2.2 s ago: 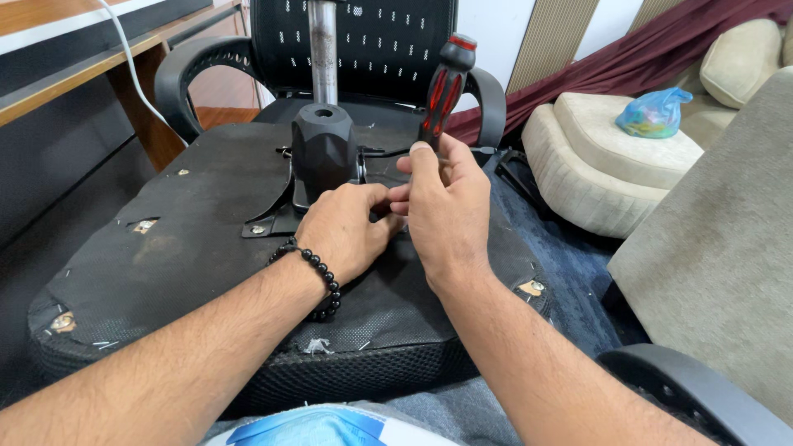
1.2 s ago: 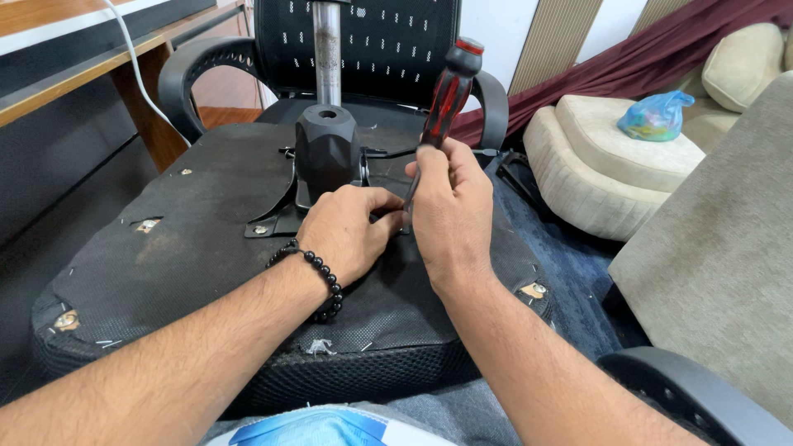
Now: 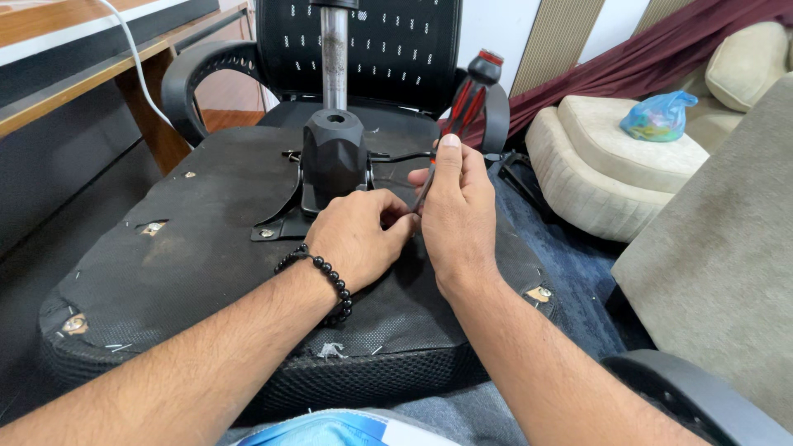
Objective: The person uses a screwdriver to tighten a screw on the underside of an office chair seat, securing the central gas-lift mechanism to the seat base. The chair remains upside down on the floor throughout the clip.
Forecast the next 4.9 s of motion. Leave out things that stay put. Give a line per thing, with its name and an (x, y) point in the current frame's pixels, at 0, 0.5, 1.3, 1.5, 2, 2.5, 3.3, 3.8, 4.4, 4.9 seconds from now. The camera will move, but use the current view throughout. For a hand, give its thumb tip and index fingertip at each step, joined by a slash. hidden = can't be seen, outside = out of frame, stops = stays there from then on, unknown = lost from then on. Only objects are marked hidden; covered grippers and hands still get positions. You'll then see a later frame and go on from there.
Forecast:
red and black screwdriver: (456, 125) (453, 124) (448, 134) (446, 130) (424, 127) (425, 127) (414, 129) (445, 128) (449, 127) (454, 129)
right hand: (451, 140)/(427, 152) (448, 138)/(427, 147) (426, 146)/(426, 151) (424, 148)/(430, 144) (413, 151)/(425, 143) (416, 149)/(419, 135) (423, 143)/(419, 135) (425, 142)/(436, 142) (437, 144)/(427, 147) (450, 147)/(428, 149)

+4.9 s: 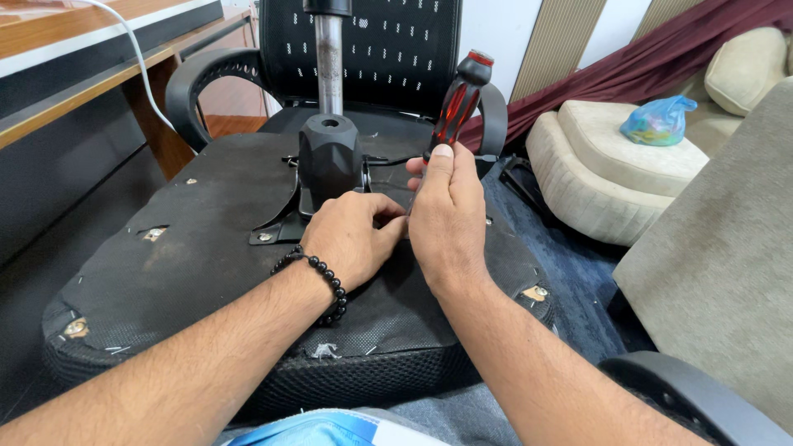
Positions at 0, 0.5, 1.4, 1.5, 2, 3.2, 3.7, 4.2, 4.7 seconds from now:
red and black screwdriver: (446, 133) (436, 131) (437, 136) (435, 134) (420, 139) (381, 137) (396, 133) (423, 138) (424, 139)
right hand: (442, 150)/(421, 153) (430, 149)/(418, 147) (420, 155)/(410, 149) (415, 157)/(409, 154) (391, 167)/(410, 157) (387, 182)/(390, 185) (393, 176)/(392, 175) (399, 179)/(388, 187) (401, 181)/(388, 185)

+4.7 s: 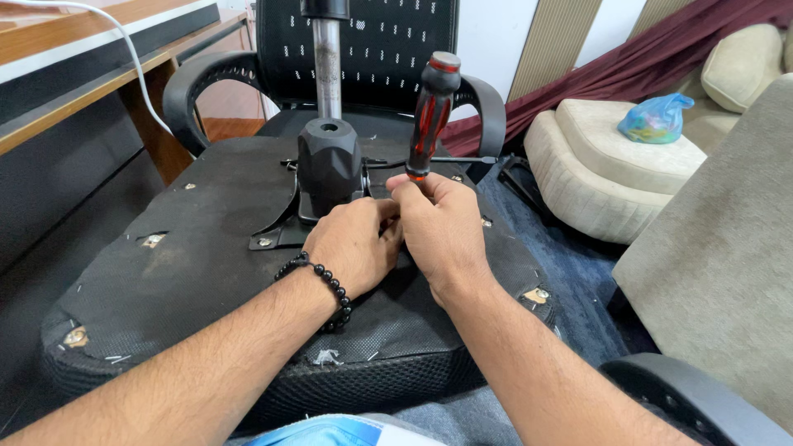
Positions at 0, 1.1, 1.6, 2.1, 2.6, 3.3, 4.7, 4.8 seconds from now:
red and black screwdriver: (424, 142) (424, 142) (425, 140) (414, 138) (421, 137) (418, 135) (418, 132) (407, 132)

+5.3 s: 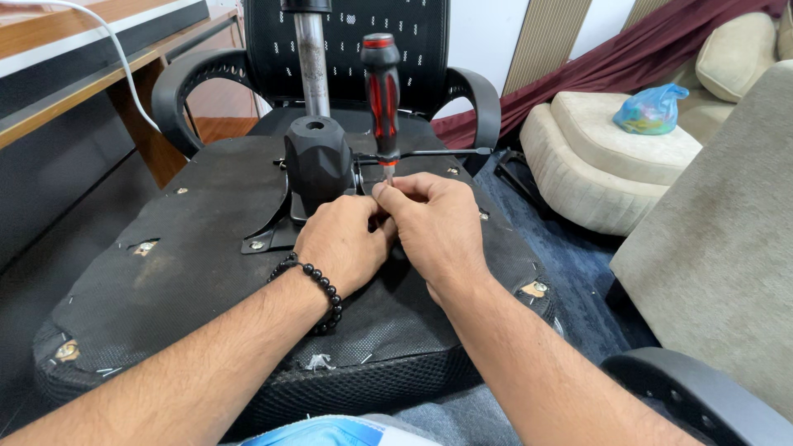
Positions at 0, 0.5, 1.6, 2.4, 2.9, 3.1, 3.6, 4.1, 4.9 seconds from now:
red and black screwdriver: (385, 131) (401, 130) (397, 132) (404, 133) (433, 157) (428, 154) (420, 137) (425, 131) (394, 132)
left hand: (398, 221)/(386, 228) (392, 219)/(393, 214) (395, 227)/(394, 215) (397, 222)/(391, 214) (400, 226)/(393, 214) (398, 223)/(398, 218) (401, 216)/(393, 213) (399, 219)/(397, 212) (394, 218)/(388, 212)
right hand: (380, 190)/(380, 194) (386, 179)/(376, 193) (387, 177)/(386, 175) (385, 162)/(410, 162) (394, 150)/(402, 163) (390, 147)/(414, 154) (388, 152)/(410, 153) (413, 147)/(418, 139) (382, 158)/(392, 146)

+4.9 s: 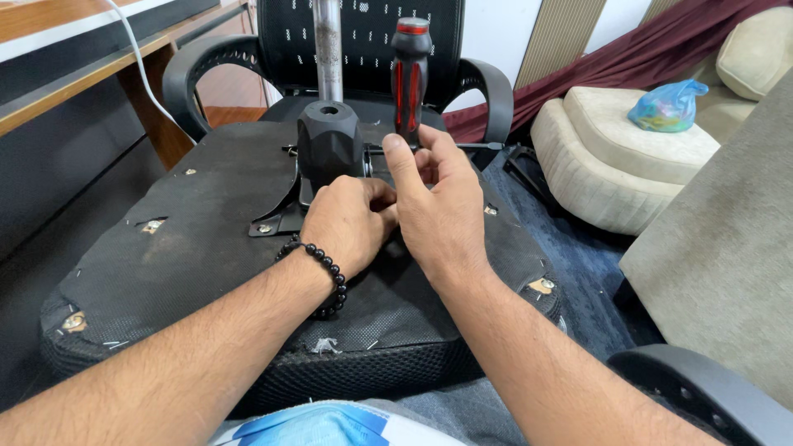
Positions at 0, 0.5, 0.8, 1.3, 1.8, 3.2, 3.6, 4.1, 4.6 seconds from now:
red and black screwdriver: (406, 118) (428, 116) (436, 114) (433, 111) (428, 110) (431, 112) (424, 112) (430, 110) (432, 110)
right hand: (394, 144)/(404, 133) (409, 141)/(427, 138) (430, 134)/(423, 130) (423, 133)/(419, 129) (422, 132)/(418, 132) (423, 131)/(425, 139) (408, 137)/(428, 133) (416, 135)/(435, 132) (411, 133)/(424, 132)

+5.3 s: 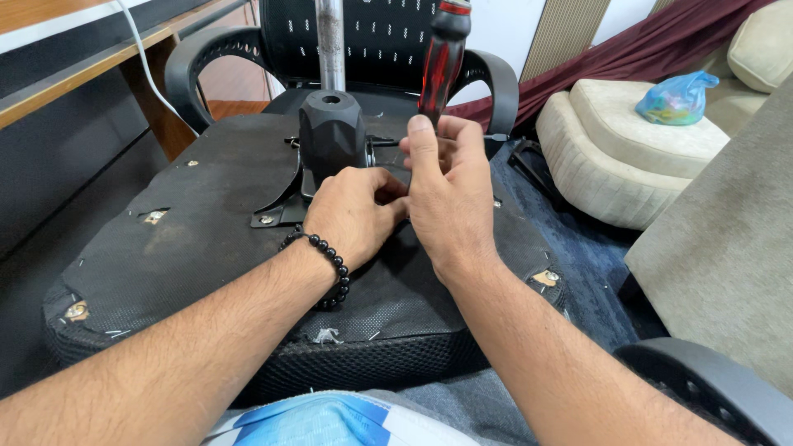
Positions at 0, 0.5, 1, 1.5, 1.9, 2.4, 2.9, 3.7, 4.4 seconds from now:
red and black screwdriver: (432, 100) (429, 100) (425, 99) (412, 99) (433, 100) (426, 99) (427, 100) (423, 100) (414, 97)
right hand: (420, 125)/(425, 128) (420, 127)/(430, 124) (419, 126)/(422, 127) (405, 132)/(416, 130) (413, 132)/(433, 129) (415, 130)/(433, 125) (410, 129)/(426, 120) (430, 125)/(411, 112) (406, 143)/(392, 145)

